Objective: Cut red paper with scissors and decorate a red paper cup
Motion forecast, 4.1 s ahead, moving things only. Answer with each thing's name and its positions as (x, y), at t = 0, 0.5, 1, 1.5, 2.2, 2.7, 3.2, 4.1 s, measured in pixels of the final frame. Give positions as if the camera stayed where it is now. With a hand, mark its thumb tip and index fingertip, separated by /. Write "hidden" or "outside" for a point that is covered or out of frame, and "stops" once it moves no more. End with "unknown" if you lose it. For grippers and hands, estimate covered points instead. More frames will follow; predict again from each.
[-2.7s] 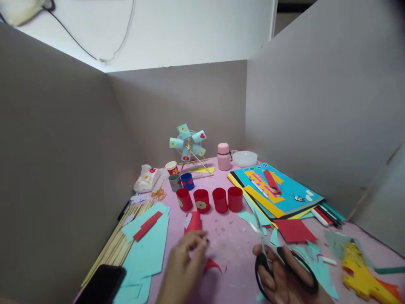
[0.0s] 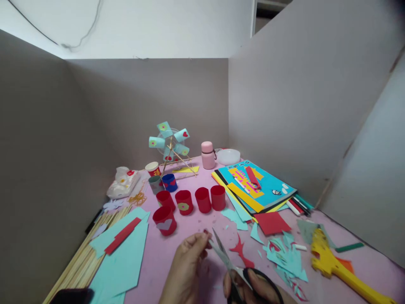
black-handled scissors: (235, 272) (224, 279) (223, 285) (225, 279) (225, 285) (223, 282) (224, 282) (226, 279)
left hand: (208, 231)/(206, 242) (180, 239)/(185, 240) (206, 262)/(204, 276) (196, 256)/(196, 272) (206, 265)/(204, 274) (203, 268)/(205, 277) (199, 267)/(201, 261) (208, 274)/(208, 287)
right hand: (245, 266)/(227, 303) (233, 291)/(219, 264) (235, 292)/(222, 266) (246, 291)/(225, 265) (236, 294)/(222, 268) (243, 290)/(223, 268) (239, 288)/(223, 268) (244, 287)/(224, 268)

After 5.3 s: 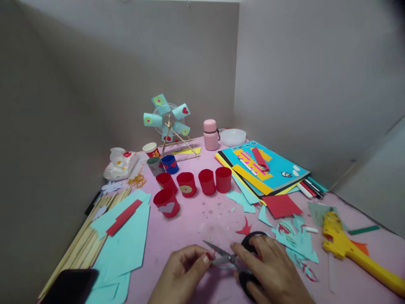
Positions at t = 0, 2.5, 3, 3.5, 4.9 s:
black-handled scissors: (235, 260) (300, 193) (277, 182) (278, 193) (280, 193)
red paper cup with lilac heart: (166, 203) (166, 203) (166, 203) (166, 203) (166, 211)
right hand: (253, 270)/(233, 248) (297, 199)/(289, 184) (278, 185)/(277, 180) (286, 195)/(277, 186) (235, 240)/(229, 240)

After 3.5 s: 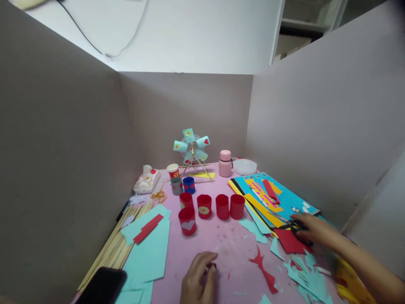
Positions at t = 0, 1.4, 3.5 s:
left hand: (208, 263)/(212, 255) (188, 225)/(192, 223) (188, 259)/(187, 255)
right hand: (301, 230)/(291, 219) (252, 265)/(245, 265) outside

